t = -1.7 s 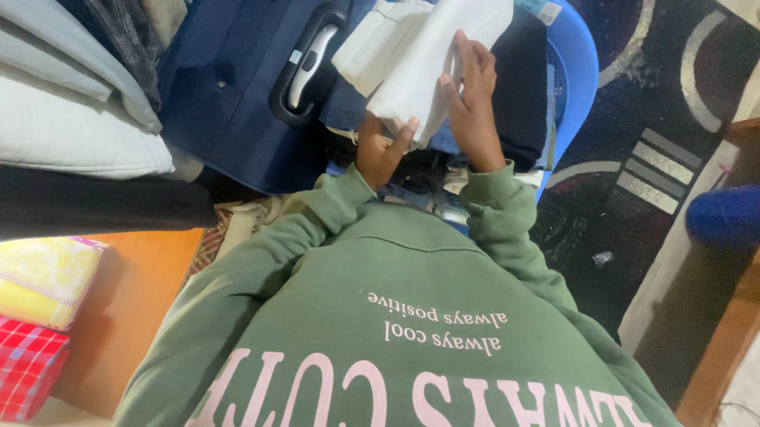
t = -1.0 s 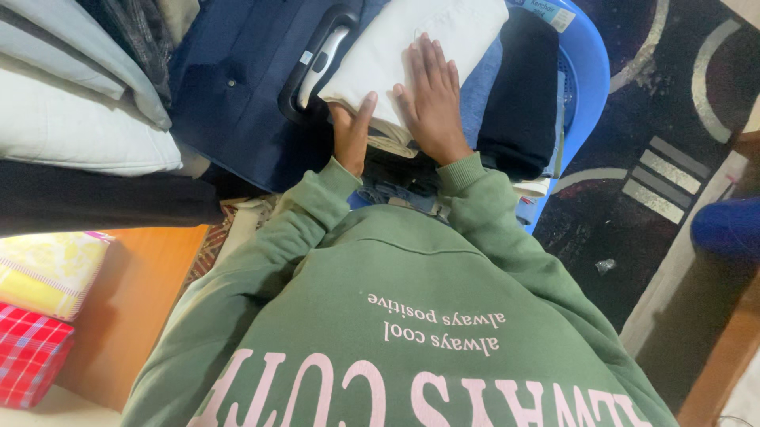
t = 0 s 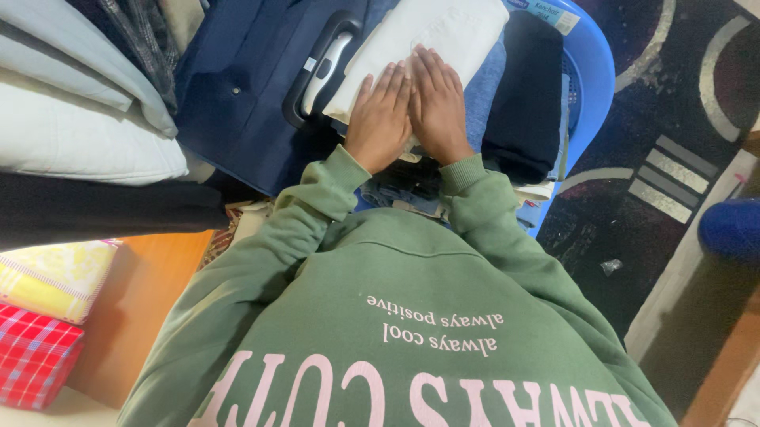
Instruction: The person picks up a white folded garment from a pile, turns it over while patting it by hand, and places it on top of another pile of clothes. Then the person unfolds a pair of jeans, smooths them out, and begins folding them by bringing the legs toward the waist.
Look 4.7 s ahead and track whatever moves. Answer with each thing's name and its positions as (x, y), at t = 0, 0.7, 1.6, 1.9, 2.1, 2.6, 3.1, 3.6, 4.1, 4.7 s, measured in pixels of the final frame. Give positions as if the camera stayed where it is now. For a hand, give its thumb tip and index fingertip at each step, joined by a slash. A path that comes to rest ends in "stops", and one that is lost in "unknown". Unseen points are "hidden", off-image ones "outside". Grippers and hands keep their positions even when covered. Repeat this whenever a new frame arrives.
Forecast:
left hand: (408, 116)/(407, 75) (417, 126)/(412, 80) (424, 135)/(413, 78) (426, 139)/(406, 83) (412, 118)/(404, 79) (406, 115)/(408, 80) (408, 113)/(412, 83) (362, 103)/(404, 77) (391, 146)/(398, 76) (465, 101)/(484, 69)
right hand: (412, 87)/(416, 57) (416, 40)/(426, 12) (421, 73)/(433, 42) (422, 93)/(429, 66) (425, 96)/(434, 64) (448, 72)/(468, 54) (450, 54)/(462, 43) (450, 85)/(484, 90) (469, 104)/(512, 97) (489, 112)/(494, 101)

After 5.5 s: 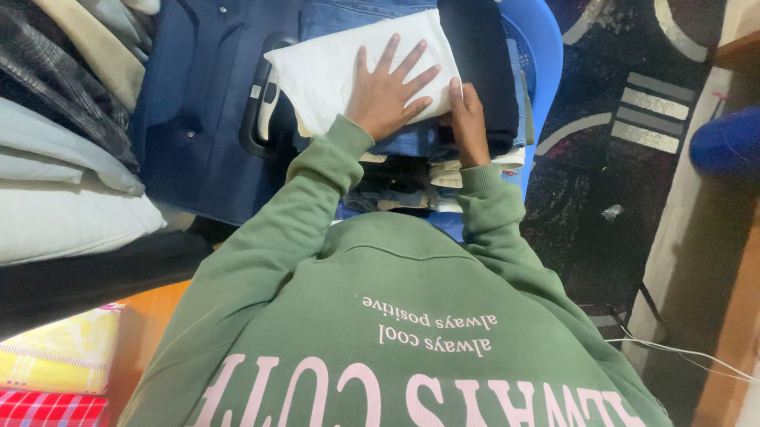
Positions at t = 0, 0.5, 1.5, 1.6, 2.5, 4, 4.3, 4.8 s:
right hand: (455, 81)/(445, 96) (449, 82)/(449, 91) (452, 105)/(459, 99) (453, 106)/(458, 101) (450, 84)/(445, 80) (454, 6)/(442, 21) (441, 11)/(439, 24) (455, 14)/(445, 25)

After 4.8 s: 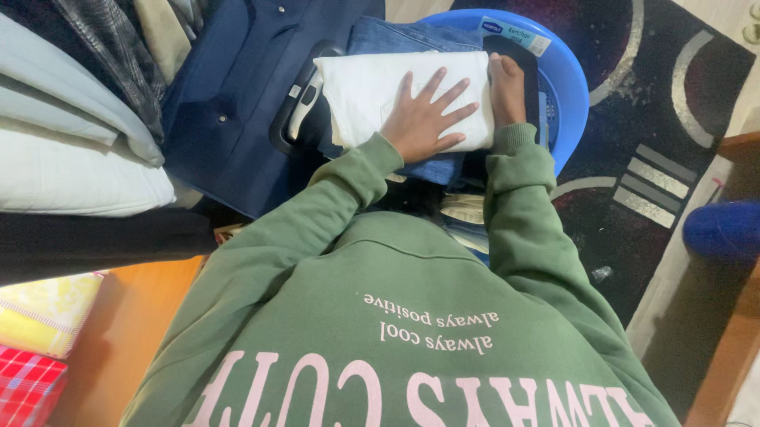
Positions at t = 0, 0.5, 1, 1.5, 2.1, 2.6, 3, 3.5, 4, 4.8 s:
white folded jeans: (407, 101) (408, 102) (405, 103) (397, 110) (399, 118) (411, 119) (410, 119) (409, 112) stops
left hand: (462, 138)/(475, 104) (464, 137)/(477, 102) (463, 138)/(475, 103) (458, 144)/(468, 106) (443, 170)/(440, 120) (411, 150)/(379, 115) (374, 124)/(342, 99) (349, 93)/(322, 80) (339, 86)/(332, 80) (341, 81)/(322, 84)
right hand: (495, 56)/(483, 65) (489, 68)/(484, 76) (496, 82)/(485, 87) (487, 113)/(476, 119) (470, 135)/(480, 117) (444, 144)/(458, 116) stops

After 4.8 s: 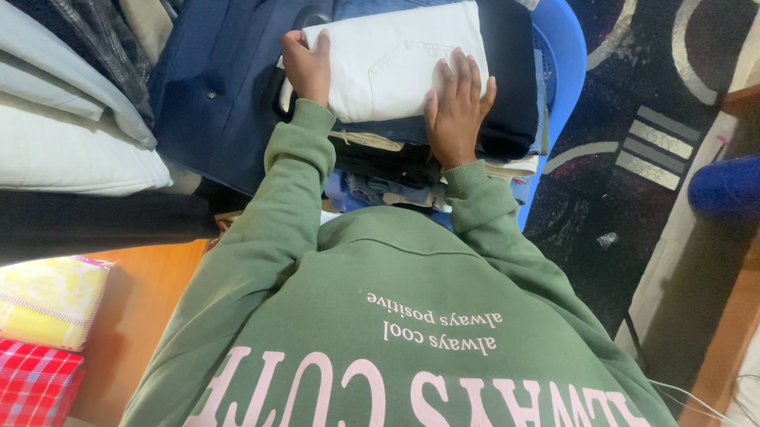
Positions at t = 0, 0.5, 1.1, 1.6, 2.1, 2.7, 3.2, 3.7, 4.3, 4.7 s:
white folded jeans: (399, 63) (399, 63) (400, 63) (400, 64) (394, 63) (398, 59) (401, 64) (400, 105) (349, 111) (303, 123)
left hand: (325, 33)/(305, 38) (320, 34)/(302, 31) (328, 33)/(322, 38) (323, 37)/(332, 30) (321, 46)/(326, 51) (340, 58)/(351, 59) (343, 74)/(351, 68) (326, 102)/(336, 81) (230, 111)/(267, 85) (280, 158)/(275, 126)
right hand: (432, 93)/(444, 63) (433, 94)/(444, 63) (433, 94)/(444, 63) (432, 96)/(443, 65) (451, 84)/(452, 60) (468, 60)/(463, 65) (482, 69)/(477, 67) (480, 110)/(462, 104) (424, 135)/(399, 116) (370, 157)/(350, 134)

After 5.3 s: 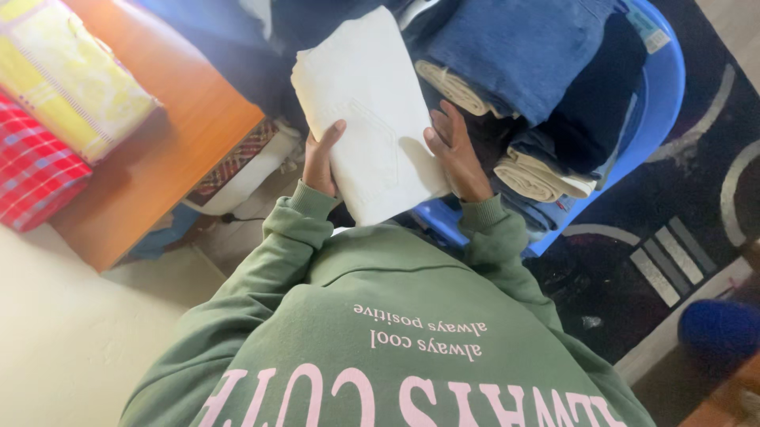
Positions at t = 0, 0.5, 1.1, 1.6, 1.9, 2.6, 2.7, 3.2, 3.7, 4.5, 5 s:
white folded jeans: (369, 116) (316, 117) (259, 116) (250, 76) (232, 44) outside outside outside outside outside outside
left hand: (341, 126)/(338, 110) (282, 115)/(289, 105) (215, 116)/(227, 106) (221, 86)/(215, 75) (205, 57)/(196, 48) outside outside outside outside outside outside
right hand: (427, 132)/(445, 105) (343, 102)/(345, 91) (281, 86)/(281, 87) (267, 35)/(264, 38) outside/(241, 4) outside outside outside outside outside outside

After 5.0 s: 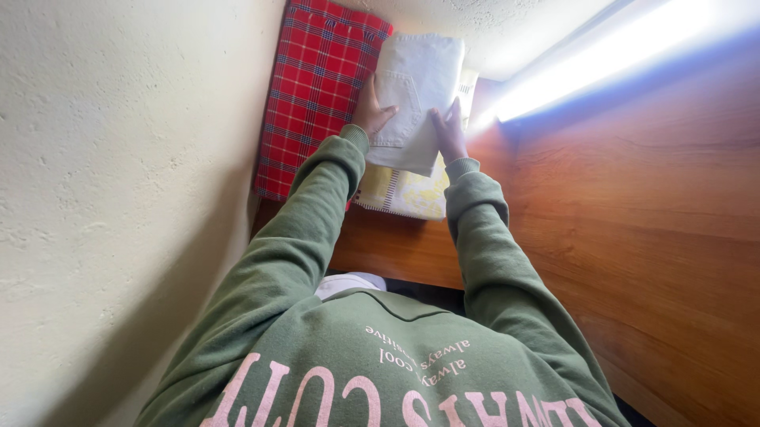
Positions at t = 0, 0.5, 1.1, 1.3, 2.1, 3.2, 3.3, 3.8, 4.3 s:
white folded jeans: (413, 102) (400, 117) (358, 130) (361, 130) (374, 153) stops
left hand: (396, 109)/(373, 70) (402, 162)/(394, 110) (361, 177)/(355, 134) (363, 175)/(358, 134) (366, 205)/(358, 164) (353, 294)/(352, 257) (353, 309)/(354, 272) (343, 380)/(355, 349) outside
right hand: (432, 109)/(457, 94) (414, 133)/(441, 115) (357, 171)/(372, 140) (358, 171)/(372, 140) (358, 204)/(378, 173) (344, 300)/(365, 263) (342, 312)/(364, 275) (338, 387)/(365, 350) outside

